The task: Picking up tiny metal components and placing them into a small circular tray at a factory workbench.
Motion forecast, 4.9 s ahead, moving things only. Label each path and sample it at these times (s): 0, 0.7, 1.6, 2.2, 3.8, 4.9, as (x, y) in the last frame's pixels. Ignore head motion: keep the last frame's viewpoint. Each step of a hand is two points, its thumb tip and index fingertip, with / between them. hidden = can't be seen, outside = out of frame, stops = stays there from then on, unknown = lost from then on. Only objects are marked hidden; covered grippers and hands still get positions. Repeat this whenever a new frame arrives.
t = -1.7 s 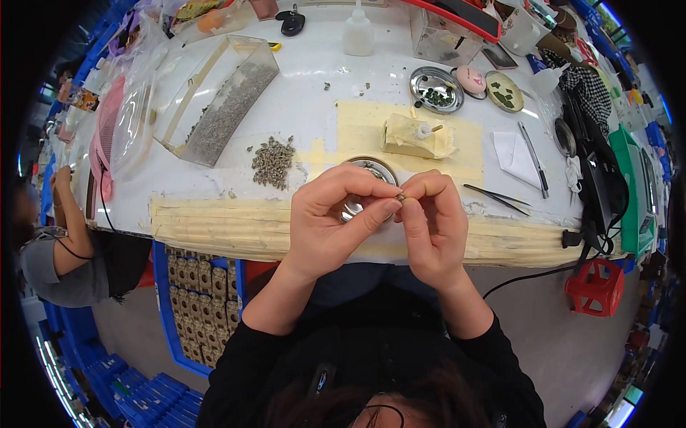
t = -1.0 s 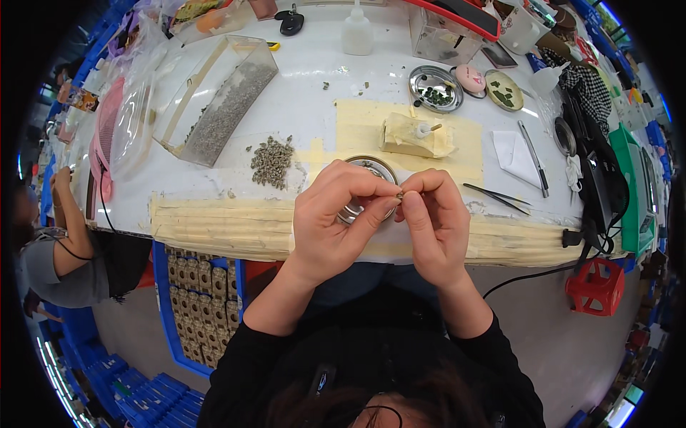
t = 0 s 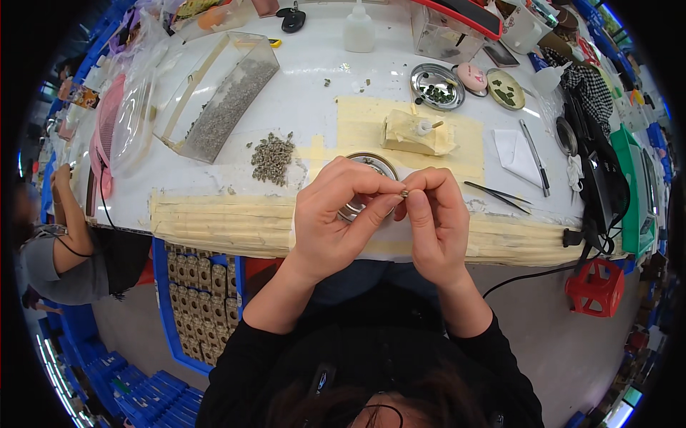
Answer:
tiny metal component: (404, 194) (397, 186) (401, 187) (386, 185) hidden hidden
left hand: (393, 199)/(393, 187) (387, 192)/(388, 182) (390, 192)/(389, 183) (375, 191)/(373, 183) (274, 183)/(271, 178) (319, 183)/(313, 172)

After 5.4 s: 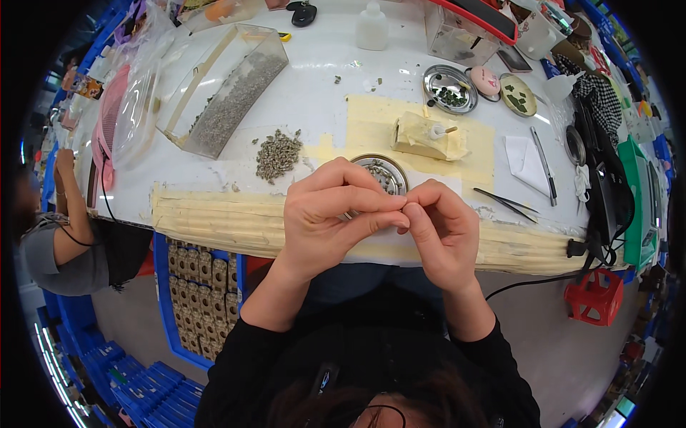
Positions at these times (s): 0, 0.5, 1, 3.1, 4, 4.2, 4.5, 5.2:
tiny metal component: hidden (405, 203) (400, 196) (395, 191) (393, 191) (393, 191) (394, 194) (399, 199)
thin glue needle with tape-wrapped handle: (448, 131) (448, 131) (448, 131) (429, 186) (470, 124) (450, 126) stops
left hand: (397, 219)/(400, 197) (390, 211)/(398, 193) (384, 205)/(386, 191) (382, 199)/(383, 188) (380, 199)/(381, 188) (380, 198)/(382, 186) (381, 202)/(383, 188) (386, 205)/(390, 191)
right hand: (405, 208)/(401, 206) (411, 205)/(404, 205) (411, 203)/(407, 197) (443, 183)/(443, 172) (483, 124)/(488, 124) (462, 124)/(468, 118) (437, 171)/(436, 157) (410, 190)/(401, 195)

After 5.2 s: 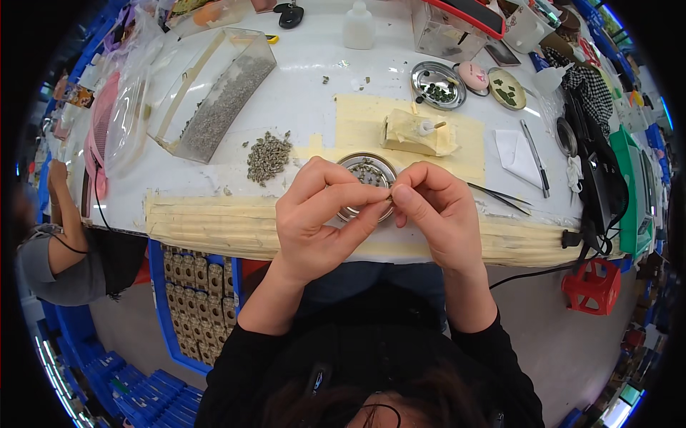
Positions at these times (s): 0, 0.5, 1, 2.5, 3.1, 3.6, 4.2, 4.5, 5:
right hand: (401, 187)/(393, 192) (414, 188)/(402, 189) (405, 194)/(389, 193) (391, 205)/(384, 196) (402, 202)/(401, 191) (389, 204)/(383, 196) (380, 217)/(386, 202) (387, 200)/(386, 187) (388, 204)/(394, 192)

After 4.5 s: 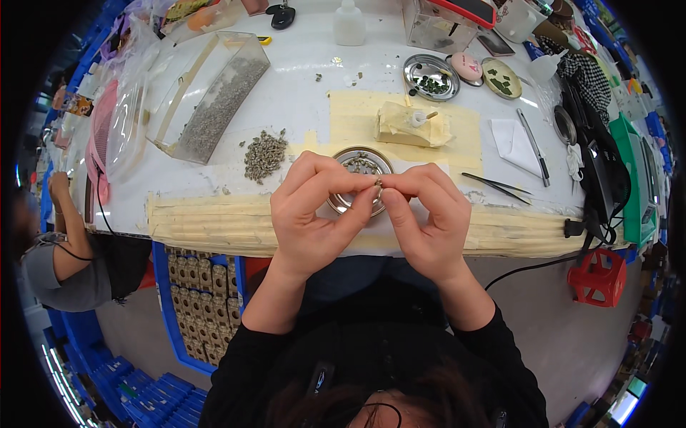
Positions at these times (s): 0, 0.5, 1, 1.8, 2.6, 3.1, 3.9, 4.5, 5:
right hand: (382, 193)/(381, 180) (383, 197)/(389, 185) (381, 195)/(378, 177) (384, 194)/(385, 178) (383, 200)/(381, 189) (388, 187)/(388, 182) stops

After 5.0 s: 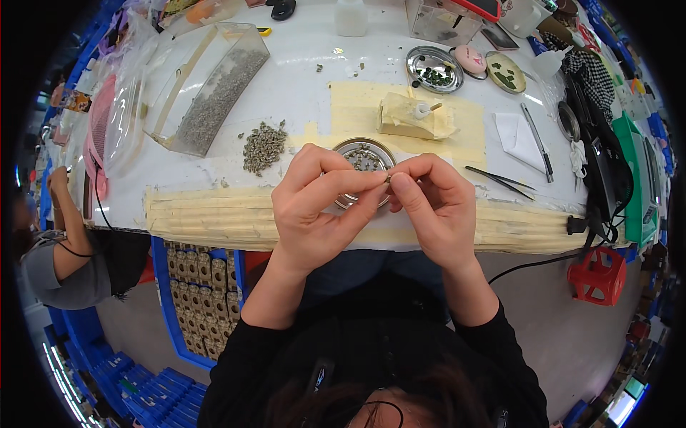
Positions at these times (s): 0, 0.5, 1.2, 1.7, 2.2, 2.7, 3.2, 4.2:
right hand: (395, 179)/(390, 179) (400, 176)/(387, 178) (401, 176)/(386, 176) (398, 179)/(385, 175) (398, 176)/(384, 176) (394, 180)/(385, 180) (396, 178)/(387, 180) (441, 110)/(447, 104)

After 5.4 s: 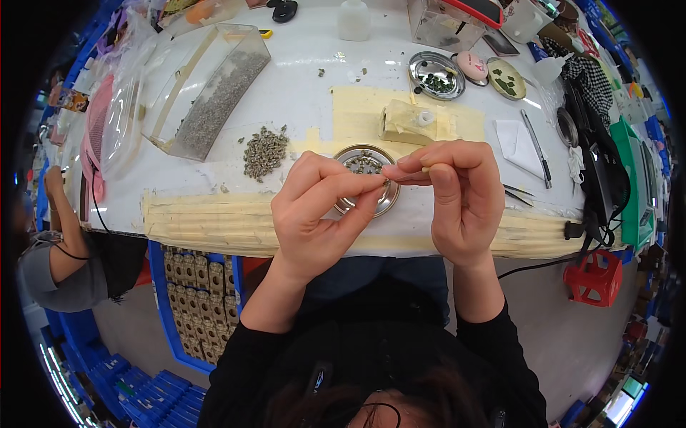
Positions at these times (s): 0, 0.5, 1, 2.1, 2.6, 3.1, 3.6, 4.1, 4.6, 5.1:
thin glue needle with tape-wrapped handle: (414, 173) (412, 173) (413, 172) (437, 116) stops
right hand: (434, 163)/(425, 155) (430, 162)/(423, 156) (433, 160)/(424, 156) (404, 177)/(400, 163) (388, 190)/(377, 176) (390, 190)/(379, 184) (392, 185)/(391, 177) (394, 185)/(384, 183) (393, 181)/(388, 179) (391, 187)/(385, 173)

